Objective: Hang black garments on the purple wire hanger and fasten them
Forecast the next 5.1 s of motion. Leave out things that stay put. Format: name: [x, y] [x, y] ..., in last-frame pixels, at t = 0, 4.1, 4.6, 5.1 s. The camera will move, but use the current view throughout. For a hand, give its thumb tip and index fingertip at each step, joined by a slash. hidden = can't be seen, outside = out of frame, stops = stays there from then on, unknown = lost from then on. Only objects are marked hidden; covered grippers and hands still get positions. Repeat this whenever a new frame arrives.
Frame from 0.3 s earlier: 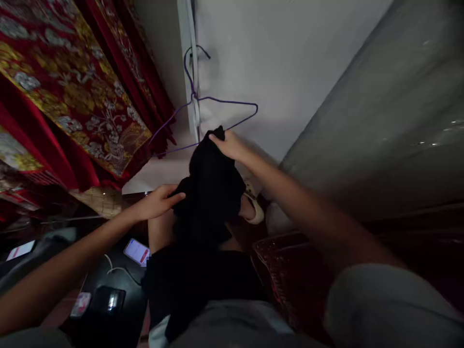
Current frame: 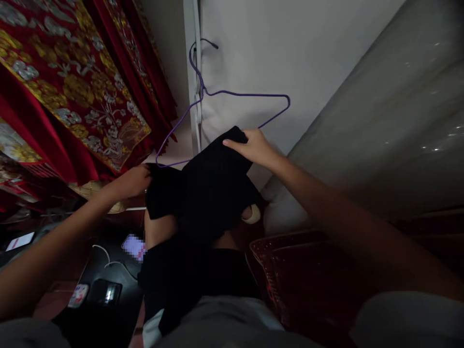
black garment: [210, 189] [187, 174] [188, 177] [205, 171]
right hand: [222, 142]/[232, 146] [203, 193]/[207, 193] [216, 207]/[219, 216] [211, 223]/[210, 221]

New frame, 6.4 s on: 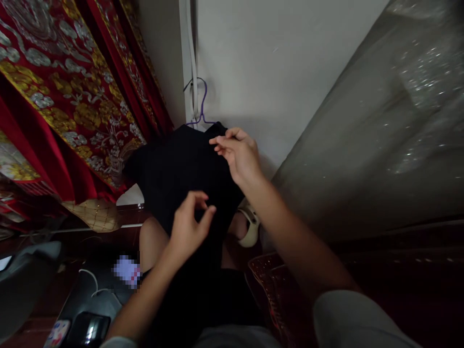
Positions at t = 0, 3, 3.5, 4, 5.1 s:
black garment: [190, 179] [199, 206] [218, 186] [214, 182] [199, 196]
purple wire hanger: [202, 121] [217, 128] [208, 121] [207, 122] [167, 136]
left hand: [212, 207]/[208, 198] [173, 156]/[183, 142] [187, 138]/[175, 129] [179, 143]/[181, 136] [137, 139]/[135, 129]
right hand: [214, 139]/[224, 140] [240, 163]/[235, 154] unknown

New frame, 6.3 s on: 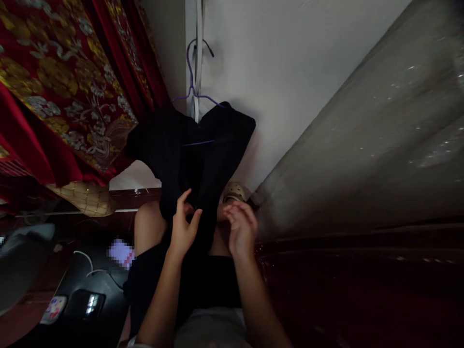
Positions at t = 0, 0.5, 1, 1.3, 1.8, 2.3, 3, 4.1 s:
left hand: [200, 210]/[191, 190] [199, 221]/[194, 198] [199, 225]/[201, 224] [198, 225]/[201, 224] [208, 232]/[210, 230] [211, 238]/[213, 240] [214, 237]/[217, 236] [220, 240]/[222, 246]
right hand: [233, 206]/[235, 204] [205, 214]/[202, 212] [200, 212]/[197, 214] [198, 207]/[193, 210] [215, 219]/[207, 220] [213, 223]/[208, 223] [218, 221]/[216, 224] [221, 90]/[219, 97]

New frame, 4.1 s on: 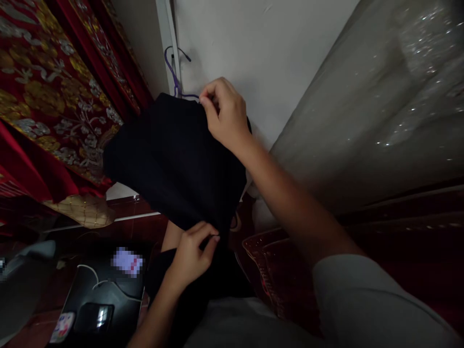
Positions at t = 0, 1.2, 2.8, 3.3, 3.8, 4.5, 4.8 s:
black garment: [188, 169] [189, 174] [208, 201] [195, 188] [191, 189] [188, 178] [204, 160]
purple wire hanger: [180, 95] [180, 95] [180, 95] [180, 95] [180, 95] [189, 105] [185, 100]
left hand: [217, 236]/[219, 241] [112, 130]/[112, 140] [201, 156]/[201, 157] [166, 202]/[158, 205] [146, 183]/[145, 187] [161, 118]/[163, 114] [164, 115]/[163, 118]
right hand: [201, 97]/[200, 102] [171, 138]/[175, 154] [196, 169]/[186, 176] [207, 121]/[211, 121] [204, 141]/[212, 146] [211, 138]/[209, 133] [252, 106]/[252, 99]

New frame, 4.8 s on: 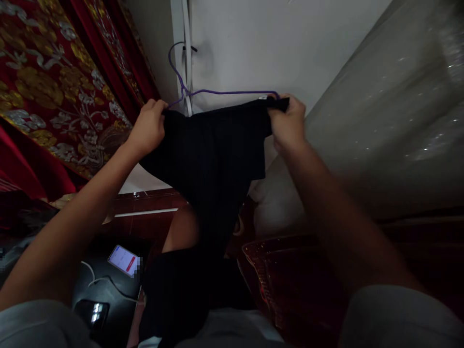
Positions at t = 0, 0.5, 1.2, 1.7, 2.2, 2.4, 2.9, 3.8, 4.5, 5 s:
black garment: [210, 162] [216, 160] [210, 155] [186, 214] [198, 175] [204, 168] [204, 179] [215, 173] [212, 181] [224, 171]
purple wire hanger: [194, 97] [192, 99] [184, 84] [153, 125] [223, 97] [207, 85] [200, 94] stops
left hand: [170, 112]/[169, 115] [154, 128]/[156, 129] [155, 120]/[154, 123] [177, 135]/[176, 143] [126, 119]/[134, 118] [161, 150]/[163, 134] [197, 179]/[194, 176] [210, 113]/[204, 120] [200, 148]/[201, 154] [192, 136]/[184, 130]

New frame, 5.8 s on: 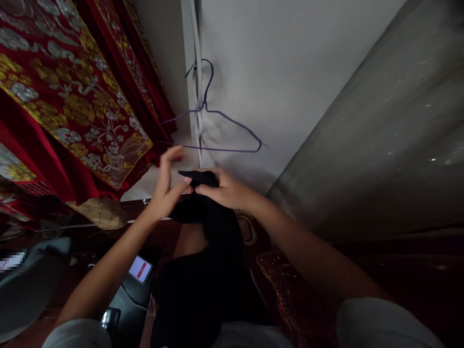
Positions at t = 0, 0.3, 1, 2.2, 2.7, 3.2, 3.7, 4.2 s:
black garment: [210, 213] [234, 189] [213, 200] [239, 171] [240, 171] [252, 167] [190, 232] [215, 197]
purple wire hanger: [207, 124] [207, 124] [207, 124] [224, 106] [220, 101] [238, 91] [205, 146] [174, 140]
left hand: [194, 182]/[195, 166] [213, 229]/[207, 227] [193, 210]/[193, 215] [168, 136]/[177, 136] [187, 127]/[192, 121] [175, 133]/[178, 127] [183, 171]/[195, 170] [148, 166]/[157, 156]
right hand: [189, 185]/[187, 190] [216, 149]/[207, 145] [213, 144]/[215, 149] [297, 122]/[296, 124] unknown

